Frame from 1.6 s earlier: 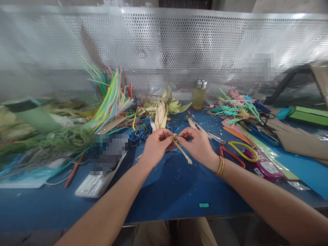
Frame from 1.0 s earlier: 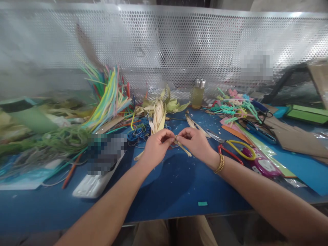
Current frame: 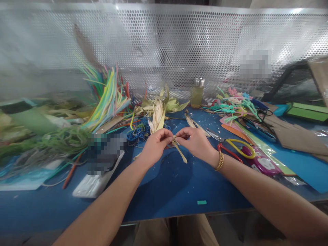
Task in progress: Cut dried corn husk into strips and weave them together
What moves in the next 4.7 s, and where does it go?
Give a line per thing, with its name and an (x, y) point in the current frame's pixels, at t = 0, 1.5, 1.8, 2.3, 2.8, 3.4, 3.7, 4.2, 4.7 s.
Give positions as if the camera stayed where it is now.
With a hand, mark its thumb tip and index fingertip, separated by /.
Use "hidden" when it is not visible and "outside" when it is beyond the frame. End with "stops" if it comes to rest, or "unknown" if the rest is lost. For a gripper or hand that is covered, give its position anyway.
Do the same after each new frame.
left hand: (175, 138)/(173, 140) (177, 143)/(175, 141) (176, 142)/(172, 142) (171, 133)/(168, 136) (178, 141)/(174, 141) (171, 140)/(174, 135) (175, 139)/(175, 141) (170, 139)/(169, 145) (172, 136)/(175, 141)

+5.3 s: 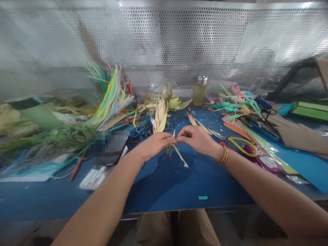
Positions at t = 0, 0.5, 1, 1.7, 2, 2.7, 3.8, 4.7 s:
woven corn husk strips: (174, 143) (177, 145) (180, 146) (178, 128) (175, 132) (180, 143) (169, 137) (176, 134)
left hand: (179, 138)/(171, 146) (182, 139)/(181, 147) (184, 144)/(185, 150) (167, 124)/(170, 127) (174, 128)/(177, 129) (184, 141)/(184, 146) (168, 124)/(171, 124) (179, 135)/(181, 135)
right hand: (179, 139)/(178, 140) (176, 135)/(177, 140) (184, 125)/(184, 131) (177, 132)/(179, 130) (174, 136)/(177, 137) (179, 130)/(182, 134) (174, 138)/(170, 140) (180, 124)/(182, 131)

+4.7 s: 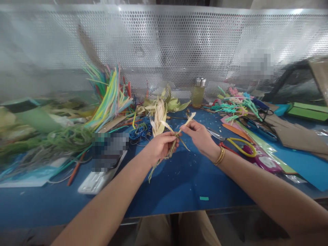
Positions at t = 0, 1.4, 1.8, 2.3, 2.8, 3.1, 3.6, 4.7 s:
woven corn husk strips: (176, 135) (172, 131) (175, 129) (176, 134) (173, 135) (172, 135) (173, 135) (177, 132)
left hand: (179, 137)/(181, 136) (173, 135)/(177, 127) (165, 128)/(164, 126) (177, 134)/(177, 132) (173, 137)/(174, 137) (174, 136)/(174, 139) (174, 138)/(175, 129) (178, 134)/(177, 130)
right hand: (180, 126)/(182, 133) (179, 138)/(179, 140) (187, 128)/(184, 131) (186, 131)/(180, 133) (191, 128)/(184, 132) (190, 127)/(185, 133) (181, 134)/(177, 133) (184, 125)/(188, 135)

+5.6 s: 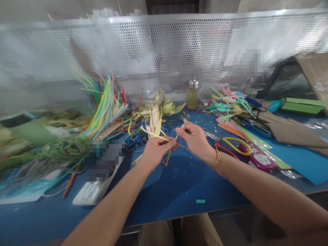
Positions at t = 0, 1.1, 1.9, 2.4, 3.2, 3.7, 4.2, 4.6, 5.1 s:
woven corn husk strips: (174, 141) (173, 131) (164, 134) (167, 133) (163, 136) (162, 132) (165, 136) (166, 135) (168, 133)
left hand: (179, 142)/(178, 146) (155, 128)/(154, 130) (166, 136)/(158, 133) (169, 136)/(170, 133) (168, 137)/(168, 131) (164, 133)/(166, 130) (169, 136)/(169, 134) (166, 133)/(164, 136) (169, 137)/(168, 133)
right hand: (177, 129)/(183, 138) (178, 129)/(177, 131) (172, 140)/(167, 140) (174, 139)/(171, 139) (175, 141)/(169, 133) (179, 137)/(167, 135) (172, 145)/(165, 146) (174, 139)/(170, 138) (174, 132)/(178, 130)

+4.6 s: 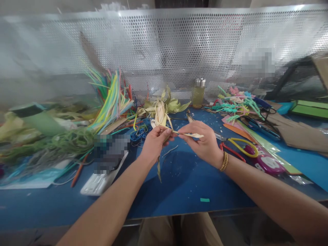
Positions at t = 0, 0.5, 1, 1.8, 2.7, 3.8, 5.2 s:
left hand: (173, 130)/(170, 133) (176, 134)/(174, 130) (178, 134)/(176, 132) (180, 136)/(177, 131) (172, 132)/(169, 133) (178, 135)/(175, 131) (181, 137)/(178, 135)
right hand: (181, 136)/(177, 135) (182, 129)/(186, 128) (180, 130)/(184, 131) (179, 132)/(183, 135) (190, 127)/(190, 117) (179, 133)/(182, 136) (182, 131)/(186, 136)

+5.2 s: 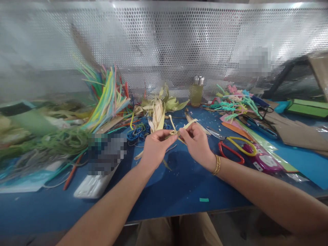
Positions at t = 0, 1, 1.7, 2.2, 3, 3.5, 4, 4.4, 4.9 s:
woven corn husk strips: (176, 133) (170, 135) (173, 134) (175, 135) (180, 125) (175, 130) (167, 129) (173, 133) (173, 132)
left hand: (180, 137)/(177, 135) (172, 135)/(171, 140) (177, 136)/(175, 134) (177, 138)/(176, 135) (174, 136)/(173, 134) (179, 136)/(175, 129) (170, 131)/(165, 128) (175, 134)/(172, 129) (176, 134)/(172, 130)
right hand: (181, 130)/(185, 135) (184, 138)/(171, 137) (176, 136)/(179, 137) (175, 136)/(181, 142) (183, 127)/(186, 128) (178, 133)/(180, 134) (185, 131)/(176, 130) (176, 137)/(177, 141) (176, 137)/(181, 145)

